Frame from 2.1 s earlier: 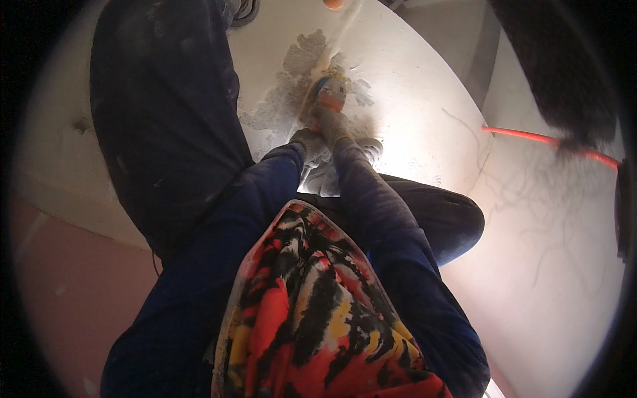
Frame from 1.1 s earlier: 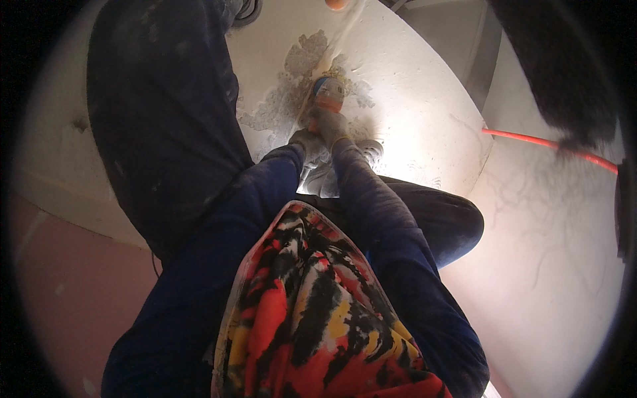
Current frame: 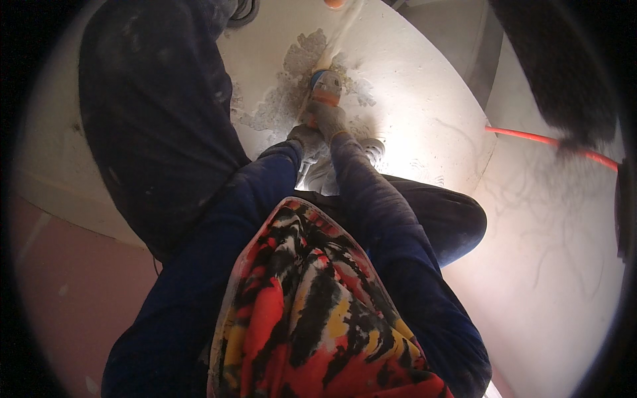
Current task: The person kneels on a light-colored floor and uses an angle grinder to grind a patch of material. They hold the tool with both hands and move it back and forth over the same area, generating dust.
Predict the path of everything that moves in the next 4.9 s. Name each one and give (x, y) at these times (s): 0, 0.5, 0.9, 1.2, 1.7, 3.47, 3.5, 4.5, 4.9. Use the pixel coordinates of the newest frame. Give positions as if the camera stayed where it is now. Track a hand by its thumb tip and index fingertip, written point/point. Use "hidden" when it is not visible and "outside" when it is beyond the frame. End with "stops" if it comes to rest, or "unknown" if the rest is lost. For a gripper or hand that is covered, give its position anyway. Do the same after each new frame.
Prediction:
left hand: (312, 152)/(316, 146) (316, 151)/(316, 146) (311, 148)/(310, 142) (318, 145)/(321, 139) (314, 146)/(316, 141) (319, 144)/(317, 141) (318, 143)/(316, 141) (322, 141)/(319, 139) (311, 151)/(312, 146)
right hand: (309, 105)/(318, 109) (309, 106)/(318, 109) (303, 100)/(313, 95) (318, 97)/(326, 105) (308, 100)/(317, 104) stops

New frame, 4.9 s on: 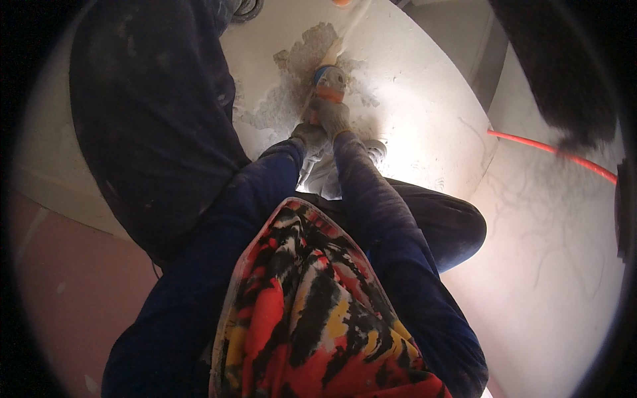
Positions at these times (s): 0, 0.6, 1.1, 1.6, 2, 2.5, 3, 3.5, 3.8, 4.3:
left hand: (312, 151)/(313, 145) (319, 151)/(322, 143) (318, 152)/(323, 145) (328, 152)/(322, 143) (319, 148)/(318, 141) stops
right hand: (311, 102)/(320, 106) (319, 103)/(325, 110) (324, 105)/(328, 112) (316, 110)/(318, 107) (316, 103)/(324, 110) (313, 101)/(319, 106) (315, 102)/(324, 109) (314, 104)/(320, 103) (320, 104)/(322, 105) (319, 100)/(323, 109)

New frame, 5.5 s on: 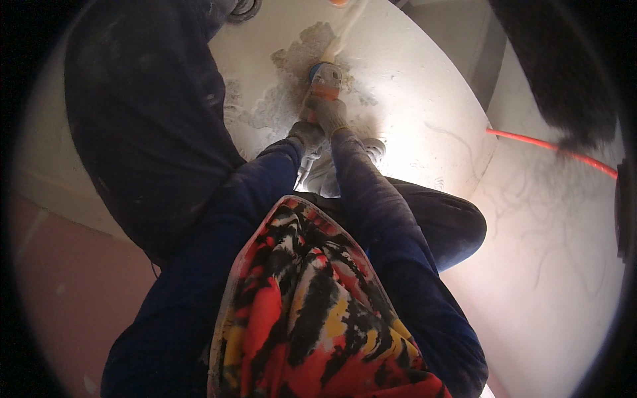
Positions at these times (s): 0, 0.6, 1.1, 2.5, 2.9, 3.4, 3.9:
orange and gray angle grinder: (322, 95) (330, 93) (340, 94) (342, 93) (353, 83) (336, 98) (324, 97)
left hand: (314, 147)/(313, 141) (315, 147)/(317, 138) (330, 140)/(329, 132) (325, 130)/(321, 123) (103, 119)/(155, 37) (295, 90)/(303, 89) (302, 134)/(303, 136)
right hand: (310, 100)/(317, 102) (313, 99)/(320, 102) (330, 95)/(328, 102) (318, 101)/(328, 99) (338, 82)/(338, 84) (322, 98)/(323, 103) (304, 96)/(310, 96)

